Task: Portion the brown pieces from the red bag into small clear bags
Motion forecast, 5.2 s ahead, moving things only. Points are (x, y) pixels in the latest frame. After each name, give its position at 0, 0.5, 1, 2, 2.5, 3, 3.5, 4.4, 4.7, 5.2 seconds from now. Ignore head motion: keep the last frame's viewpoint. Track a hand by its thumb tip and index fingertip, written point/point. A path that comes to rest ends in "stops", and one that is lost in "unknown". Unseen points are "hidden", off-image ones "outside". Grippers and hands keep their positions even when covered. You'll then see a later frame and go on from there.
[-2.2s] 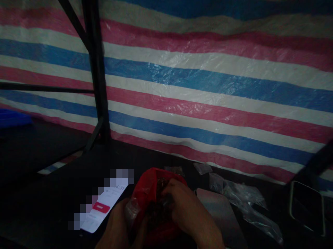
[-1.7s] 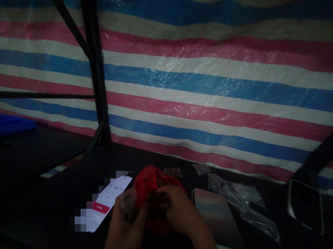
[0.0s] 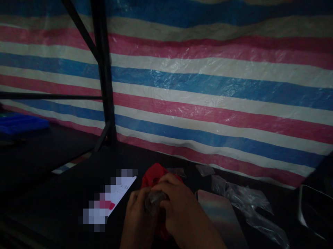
small clear zip bag: (151, 204) (143, 205) (136, 217) (133, 206) (146, 209) (151, 207) (152, 199) (176, 196) (190, 216) (197, 194)
small clear measuring cup: (157, 198) (156, 185) (165, 196) (162, 189) (152, 201) (155, 197) (166, 184) hidden hidden hidden
left hand: (157, 198)/(157, 197) (153, 193)/(148, 196) (146, 214)/(142, 211) (148, 192)/(140, 197) (150, 204)/(150, 199) (154, 200)/(151, 192) (161, 192)/(153, 190) (174, 206)/(167, 183) (177, 207)/(175, 204) (193, 184)/(193, 183)
right hand: (163, 206)/(144, 207) (165, 191)/(149, 180) (176, 208)/(159, 199) (169, 196)/(157, 187) (160, 212)/(138, 205) (163, 204)/(144, 193) (171, 192)/(162, 175) (185, 194)/(180, 197) (199, 200)/(193, 202) (199, 181)/(194, 183)

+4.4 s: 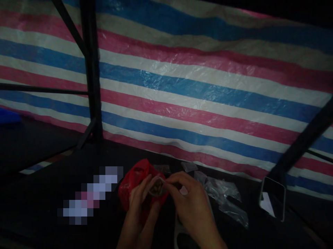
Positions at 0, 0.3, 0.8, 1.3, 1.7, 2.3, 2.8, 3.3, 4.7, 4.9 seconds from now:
small clear zip bag: (157, 187) (167, 203) (176, 186) (174, 183) (172, 184) (182, 186) (198, 200) (198, 200) (172, 180) (171, 180)
left hand: (155, 196)/(150, 178) (156, 196)/(156, 195) (174, 177)/(174, 178) (173, 177)/(175, 177) (169, 180)/(173, 180) (175, 182)/(177, 179) (166, 173)/(169, 178) (162, 174)/(164, 188) (177, 176)/(176, 186) (173, 176)/(172, 187)
right hand: (165, 185)/(160, 188) (177, 189)/(171, 192) (179, 174)/(175, 176) (178, 174)/(175, 177) (173, 177)/(171, 178) (184, 176)/(182, 179) (216, 175)/(213, 174) (214, 173)/(212, 174) (175, 181)/(176, 174) (171, 183)/(173, 175)

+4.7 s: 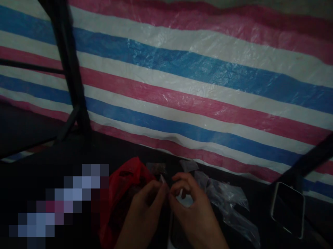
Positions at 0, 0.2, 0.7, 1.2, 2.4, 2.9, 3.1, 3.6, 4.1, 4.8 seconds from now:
small clear zip bag: (165, 187) (163, 187) (155, 198) (152, 190) (141, 184) (140, 184) (140, 184) (141, 184) (151, 181) (141, 190)
left hand: (171, 184)/(169, 198) (165, 185)/(165, 199) (159, 192)/(154, 204) (151, 184)/(146, 198) (118, 198)/(129, 182) (119, 191)/(129, 188) (118, 190)/(130, 184) (120, 185)/(130, 183) (132, 193)/(135, 184) (126, 187)/(131, 178)
right hand: (169, 191)/(170, 181) (163, 194)/(166, 182) (170, 179)/(172, 177) (161, 178)/(162, 173) (136, 188)/(145, 163) (136, 188)/(143, 163) (134, 187)/(143, 163) (138, 184)/(144, 164) (145, 176)/(153, 171) (141, 194)/(136, 190)

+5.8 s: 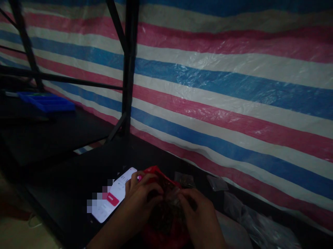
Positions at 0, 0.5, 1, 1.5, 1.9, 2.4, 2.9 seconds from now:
small clear zip bag: (172, 199) (176, 196) (175, 194) (172, 192) (171, 189) (173, 191) (175, 193)
left hand: (159, 197)/(164, 197) (166, 183)/(173, 185) (170, 178)/(169, 180) (171, 177)/(168, 182) (172, 177)/(171, 183) (175, 179)/(176, 186) (176, 180)/(177, 189)
right hand: (178, 194)/(171, 198) (185, 187)/(181, 191) (186, 184)/(182, 186) (182, 182)/(179, 185) (178, 180)/(175, 183) (181, 182)/(177, 185) (184, 185)/(180, 189)

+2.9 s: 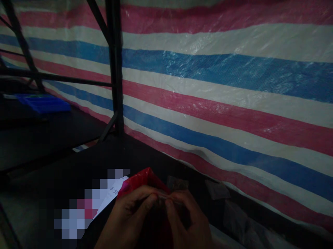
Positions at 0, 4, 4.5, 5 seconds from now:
small clear zip bag: (161, 205) (184, 188) stops
small clear zip bag: hidden hidden (123, 191) (131, 194)
right hand: (169, 198)/(165, 203) (158, 223)/(149, 205) (160, 224)/(150, 204) (161, 215)/(157, 195)

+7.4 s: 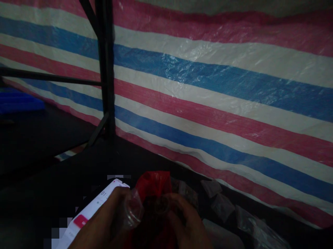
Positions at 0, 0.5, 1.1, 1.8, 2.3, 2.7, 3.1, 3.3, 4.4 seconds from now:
small clear measuring cup: (162, 205) (164, 206) (166, 209) (155, 211) (159, 212) (161, 201) (153, 205) (160, 198) (157, 213)
small clear zip bag: (148, 213) (157, 211) (142, 194) (135, 195) (129, 195) (147, 206) (147, 211) (142, 210) (131, 207)
right hand: (168, 213)/(161, 198) (176, 211)/(160, 199) (175, 216)/(159, 200) (163, 222)/(151, 206) (156, 221)/(147, 205) (167, 209)/(162, 194) (163, 209)/(151, 200) (169, 206)/(160, 194) (166, 227)/(149, 207)

